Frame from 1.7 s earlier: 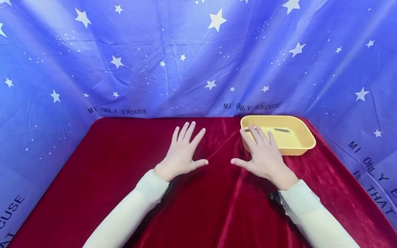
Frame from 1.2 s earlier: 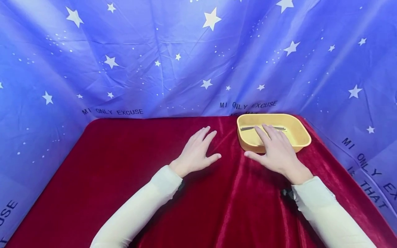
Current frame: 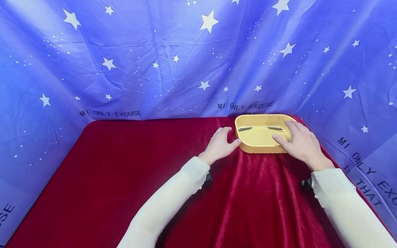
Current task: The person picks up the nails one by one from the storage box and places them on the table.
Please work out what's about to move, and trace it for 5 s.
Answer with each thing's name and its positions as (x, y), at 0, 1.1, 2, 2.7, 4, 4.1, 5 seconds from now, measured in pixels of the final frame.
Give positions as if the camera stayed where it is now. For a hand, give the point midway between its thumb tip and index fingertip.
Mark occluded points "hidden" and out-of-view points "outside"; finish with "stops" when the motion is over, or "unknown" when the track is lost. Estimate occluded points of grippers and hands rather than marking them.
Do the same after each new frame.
yellow plastic storage box: (270, 134) (270, 133) (270, 133) (270, 133) (266, 135) (266, 134) (260, 135)
right hand: (286, 128) (307, 128) (308, 132) (308, 134) (304, 136) (303, 136) (298, 136)

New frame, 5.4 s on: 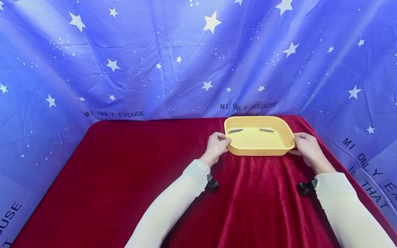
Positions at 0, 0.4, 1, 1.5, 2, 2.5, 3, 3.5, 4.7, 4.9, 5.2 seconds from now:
yellow plastic storage box: (259, 136) (256, 136) (251, 136) (248, 136) (243, 136) (238, 137) (234, 138) (229, 138) (217, 140) (215, 140) (213, 140)
left hand: (234, 139) (231, 139) (226, 139) (222, 140) (218, 141) (213, 142) (209, 143) (203, 144) (191, 145) (189, 146) (188, 146)
right hand: (298, 137) (294, 137) (289, 137) (286, 137) (281, 138) (277, 139) (273, 139) (267, 140) (254, 140) (253, 140) (251, 141)

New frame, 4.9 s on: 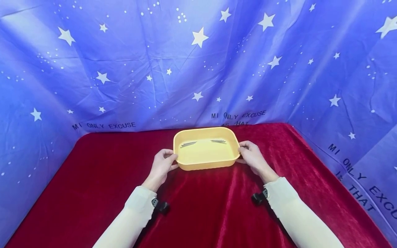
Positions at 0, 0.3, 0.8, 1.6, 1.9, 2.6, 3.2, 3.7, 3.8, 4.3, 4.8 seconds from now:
right hand: (243, 148) (242, 149) (239, 150) (237, 150) (237, 150) (237, 150) (237, 149) (237, 149) (237, 147) (236, 135) (222, 131)

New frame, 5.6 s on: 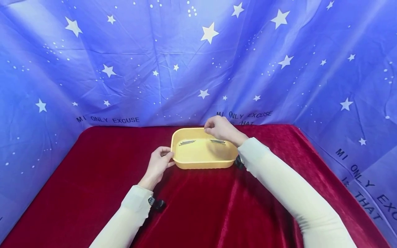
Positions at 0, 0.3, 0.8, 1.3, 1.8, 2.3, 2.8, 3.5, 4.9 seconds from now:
right hand: (210, 131) (208, 131) (198, 136) (192, 138) (189, 144) (190, 147) stops

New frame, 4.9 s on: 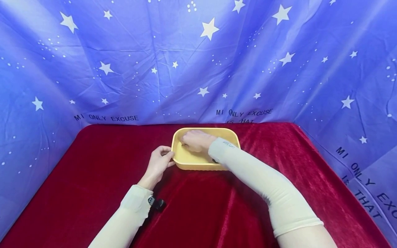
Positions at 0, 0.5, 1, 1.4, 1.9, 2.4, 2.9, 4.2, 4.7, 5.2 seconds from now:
thin metal nail: (185, 144) (185, 143) (190, 138) (199, 134) (209, 133) (219, 132) (228, 132) (244, 139) (247, 142) (249, 144)
right hand: (190, 146) (188, 145) (196, 137) (204, 134) (215, 133) (225, 132) (234, 134) (250, 141) (253, 144) (255, 146)

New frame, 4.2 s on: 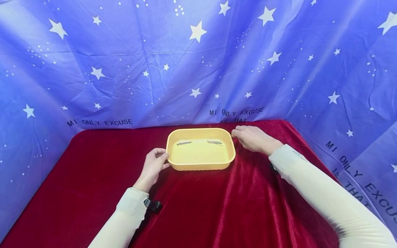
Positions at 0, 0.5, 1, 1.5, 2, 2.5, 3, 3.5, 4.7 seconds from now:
thin metal nail: (236, 137) (239, 140) (242, 142) (244, 144) stops
right hand: (242, 139) (245, 142) (247, 144) (249, 144) (249, 145) (249, 145) (249, 145) (249, 145) (239, 132)

